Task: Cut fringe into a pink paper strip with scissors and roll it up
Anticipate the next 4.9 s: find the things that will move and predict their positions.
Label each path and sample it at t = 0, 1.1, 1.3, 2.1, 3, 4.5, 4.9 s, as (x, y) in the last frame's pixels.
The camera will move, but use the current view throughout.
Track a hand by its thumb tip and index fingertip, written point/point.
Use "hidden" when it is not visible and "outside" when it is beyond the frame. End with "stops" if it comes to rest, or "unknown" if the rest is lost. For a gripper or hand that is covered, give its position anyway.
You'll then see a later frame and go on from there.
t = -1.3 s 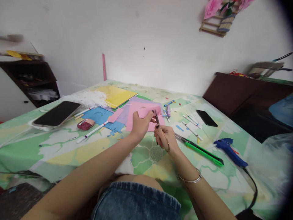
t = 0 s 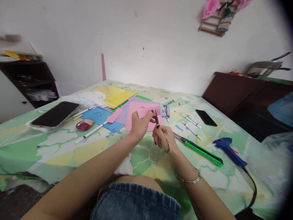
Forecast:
left hand: (154, 111)/(152, 113) (154, 111)/(152, 113) (154, 111)/(152, 113) (153, 111)/(152, 113) (153, 111)/(152, 114) (154, 111)/(151, 113) (148, 108)/(142, 107)

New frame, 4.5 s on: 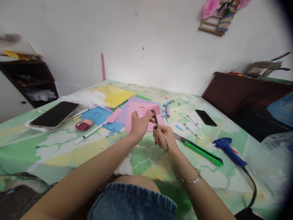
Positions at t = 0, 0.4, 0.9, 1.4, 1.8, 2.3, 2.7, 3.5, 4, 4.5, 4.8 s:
gold-handled scissors: (158, 127) (160, 125) (172, 123) (171, 125) (170, 124) (165, 117) (168, 114) (154, 125) stops
pink paper strip: (147, 111) (144, 109) (152, 123) (149, 128) (149, 127) (149, 118) (145, 107) (143, 105) (144, 109) stops
left hand: (154, 111)/(151, 113) (148, 108)/(142, 107) (162, 124)/(158, 121) (158, 131)/(151, 126) (153, 126)/(149, 123) (150, 119)/(148, 116) (148, 107)/(146, 106) (144, 103)/(143, 105) (146, 107)/(144, 109) (147, 109)/(145, 112) (146, 109)/(145, 112)
right hand: (153, 125)/(155, 137) (156, 124)/(156, 135) (162, 122)/(164, 123) (159, 128)/(162, 124) (158, 127)/(161, 124) (153, 117)/(158, 117) (159, 112)/(159, 116) (146, 124)/(150, 135) (147, 123)/(149, 133) stops

